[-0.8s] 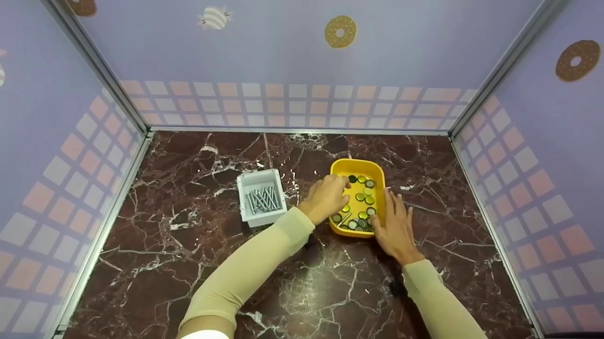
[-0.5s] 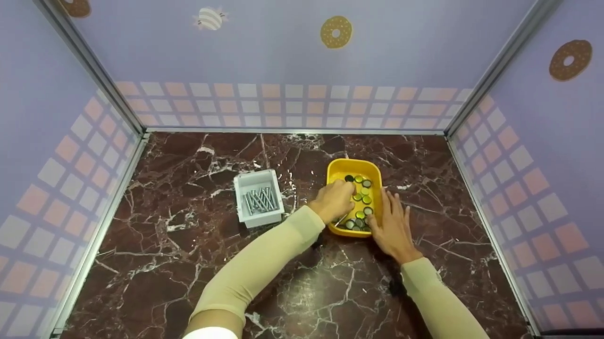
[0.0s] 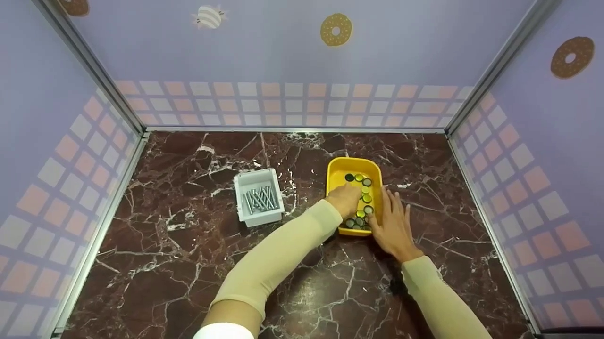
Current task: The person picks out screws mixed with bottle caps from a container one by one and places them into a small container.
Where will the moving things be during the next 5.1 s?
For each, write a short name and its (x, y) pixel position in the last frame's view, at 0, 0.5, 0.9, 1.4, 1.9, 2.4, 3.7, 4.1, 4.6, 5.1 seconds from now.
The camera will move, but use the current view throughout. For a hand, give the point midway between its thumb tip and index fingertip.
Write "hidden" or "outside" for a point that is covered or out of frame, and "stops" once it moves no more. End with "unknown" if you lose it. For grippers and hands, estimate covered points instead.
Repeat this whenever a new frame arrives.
silver metal screw: hidden hidden hidden hidden hidden hidden (349, 212) (349, 209) (337, 206) (321, 202)
left hand: (349, 204) (351, 205) (350, 203) (350, 203) (350, 203) (347, 208) (349, 200) (347, 197) (336, 194) (321, 190)

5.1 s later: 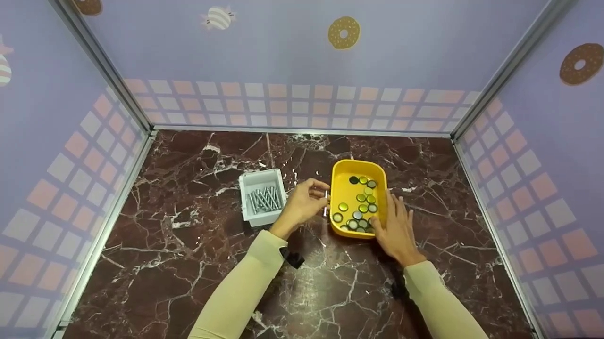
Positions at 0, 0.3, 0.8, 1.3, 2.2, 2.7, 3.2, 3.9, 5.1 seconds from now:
silver metal screw: (326, 203) (317, 200) (302, 197) (289, 193) (271, 189) hidden hidden hidden hidden
left hand: (325, 191) (316, 189) (300, 187) (290, 182) (269, 176) (264, 176) (260, 179) (258, 185) (264, 181)

